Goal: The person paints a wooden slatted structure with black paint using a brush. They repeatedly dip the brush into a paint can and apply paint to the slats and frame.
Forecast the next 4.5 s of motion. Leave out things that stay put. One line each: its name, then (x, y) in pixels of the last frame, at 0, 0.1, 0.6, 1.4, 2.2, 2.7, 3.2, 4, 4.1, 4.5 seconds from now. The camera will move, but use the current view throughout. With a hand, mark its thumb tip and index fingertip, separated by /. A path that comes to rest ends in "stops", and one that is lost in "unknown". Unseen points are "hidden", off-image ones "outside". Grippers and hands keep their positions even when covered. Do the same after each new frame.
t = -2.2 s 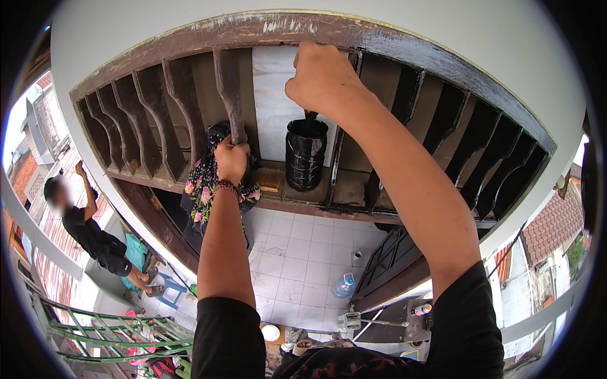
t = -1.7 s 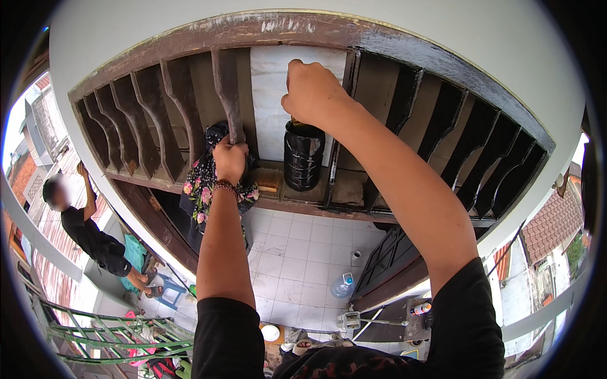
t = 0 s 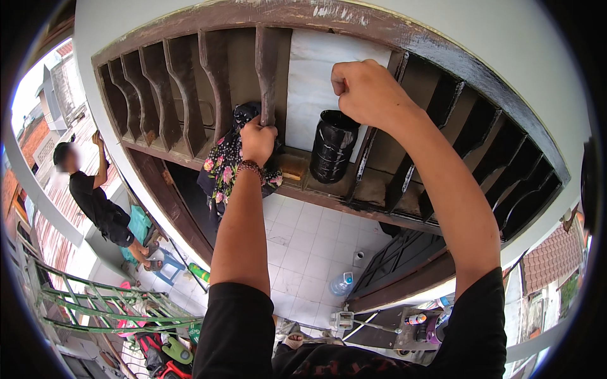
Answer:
paintbrush with red-tipped wooden handle: (348, 99) (358, 93) (410, 200) (376, 253) (352, 241) (441, 260) (324, 225) (404, 251) (377, 235) (329, 234)
left hand: (272, 128)/(271, 121) (271, 127)/(270, 120) (268, 123)/(269, 118) (256, 118)/(258, 114) (253, 115)/(254, 112) (241, 110)/(244, 107) (257, 111)/(257, 110) stops
right hand: (354, 95)/(346, 91) (363, 94)/(361, 87) (440, 209)/(437, 206) (373, 268)/(381, 265) (340, 253)/(350, 249) (431, 264)/(437, 264) (312, 238)/(323, 233) (389, 256)/(399, 256) (365, 239)/(373, 238) (319, 242)/(328, 238)

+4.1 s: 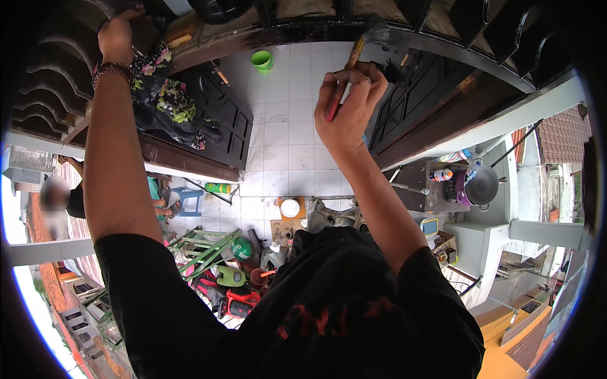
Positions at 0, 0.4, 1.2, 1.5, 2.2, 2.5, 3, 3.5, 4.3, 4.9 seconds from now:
paintbrush with red-tipped wooden handle: (348, 69) (262, 90) (364, 67) (249, 90) (384, 72) (329, 89) (435, 78) (457, 88) (502, 111) (505, 101)
left hand: (133, 12)/(137, 12) (135, 12)/(135, 13) (134, 10)/(136, 11) (134, 11)/(137, 12) (130, 15)/(135, 11) (120, 20)/(127, 15) (104, 30)/(112, 20) (101, 29)/(105, 29) (96, 32)/(101, 34) (92, 38)/(97, 41)
right hand: (332, 80)/(341, 74) (256, 108)/(257, 96) (346, 70)/(359, 64) (241, 108)/(247, 98) (364, 73)/(380, 72) (331, 113)/(339, 109) (417, 87)/(433, 87) (445, 99)/(457, 102) (493, 113)/(498, 117) (497, 103)/(504, 109)

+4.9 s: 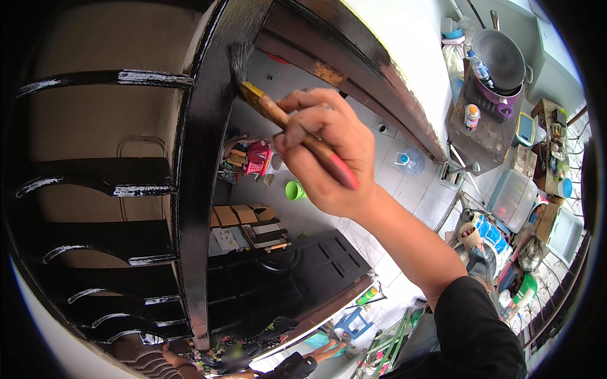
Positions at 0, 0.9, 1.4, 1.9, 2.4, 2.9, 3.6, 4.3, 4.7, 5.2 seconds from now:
paintbrush with red-tipped wooden handle: (280, 116) (261, 202) (307, 121) (256, 242) (303, 154) (239, 247) (290, 126) (248, 324) (265, 240) (266, 249)
right hand: (287, 138)/(293, 132) (275, 223)/(272, 219) (276, 174)/(287, 164) (271, 259)/(270, 259) (291, 192)/(303, 174) (250, 268)/(250, 268) (308, 142)/(304, 132) (270, 333)/(259, 333) (261, 265)/(272, 268) (262, 266)/(272, 275)

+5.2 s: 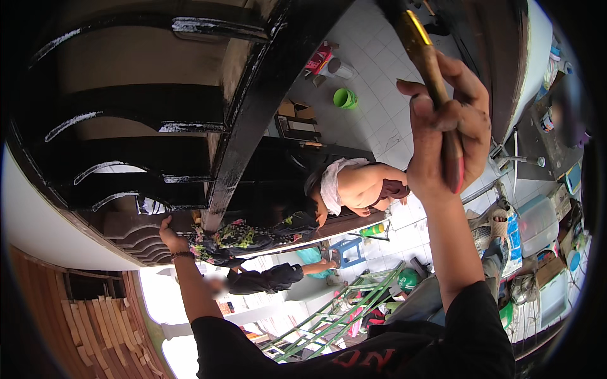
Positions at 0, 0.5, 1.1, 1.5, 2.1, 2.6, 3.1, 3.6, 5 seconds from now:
paintbrush with red-tipped wooden handle: (429, 71) (266, 198) (285, 214) (313, 189) (301, 200) (232, 222) (249, 223) (241, 211) (251, 214)
right hand: (401, 99)/(422, 112) (281, 225)/(276, 219) (285, 234)/(285, 229) (292, 220)/(307, 219) (284, 221)/(302, 220) (224, 257)/(229, 240) (241, 265)/(246, 245) (241, 251)/(243, 237) (268, 230)/(261, 234)

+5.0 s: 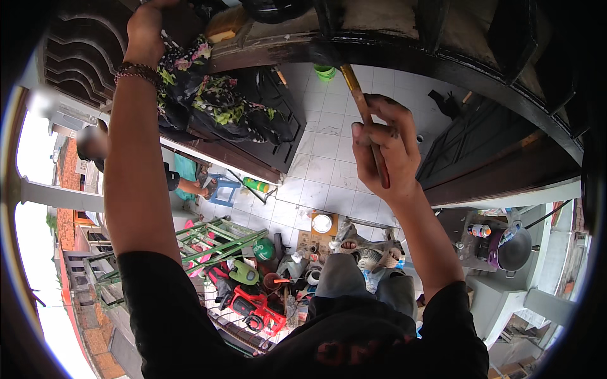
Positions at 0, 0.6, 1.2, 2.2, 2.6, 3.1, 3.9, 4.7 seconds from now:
paintbrush with red-tipped wooden handle: (358, 99) (355, 86) (371, 125) hidden hidden hidden (480, 241) hidden
left hand: (164, 2)/outside outside outside outside outside outside outside outside
right hand: (349, 134)/(357, 134) (365, 119)/(362, 114) (382, 154)/(382, 155) (388, 163)/(400, 155) (426, 181)/(435, 178) (460, 216)/(465, 219) (480, 233)/(482, 240) (432, 172)/(437, 172)

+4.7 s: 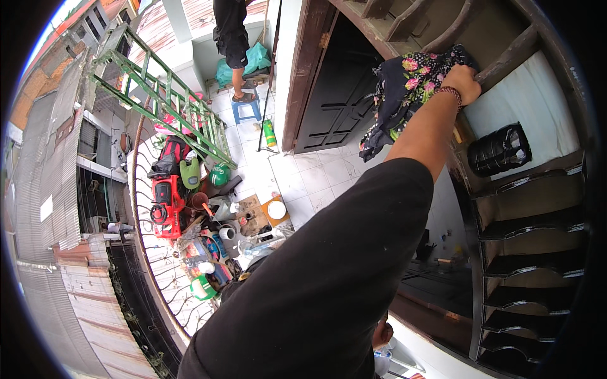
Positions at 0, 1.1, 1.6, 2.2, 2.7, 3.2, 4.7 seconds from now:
paintbrush with red-tipped wooden handle: hidden hidden hidden (386, 313) (369, 291) (392, 291) (528, 139)
left hand: (474, 87)/(473, 79) (475, 90)/(476, 88) (476, 93)/(478, 88) (464, 83)/(469, 79) (458, 80)/(464, 77) (460, 82)/(467, 79) (470, 90)/(471, 83)
right hand: (415, 268)/(414, 270) (462, 78)/(460, 81) (386, 282)/(386, 285) (382, 310)/(384, 313) (364, 291)/(367, 294) (389, 291)/(390, 295) (531, 131)/(532, 132)

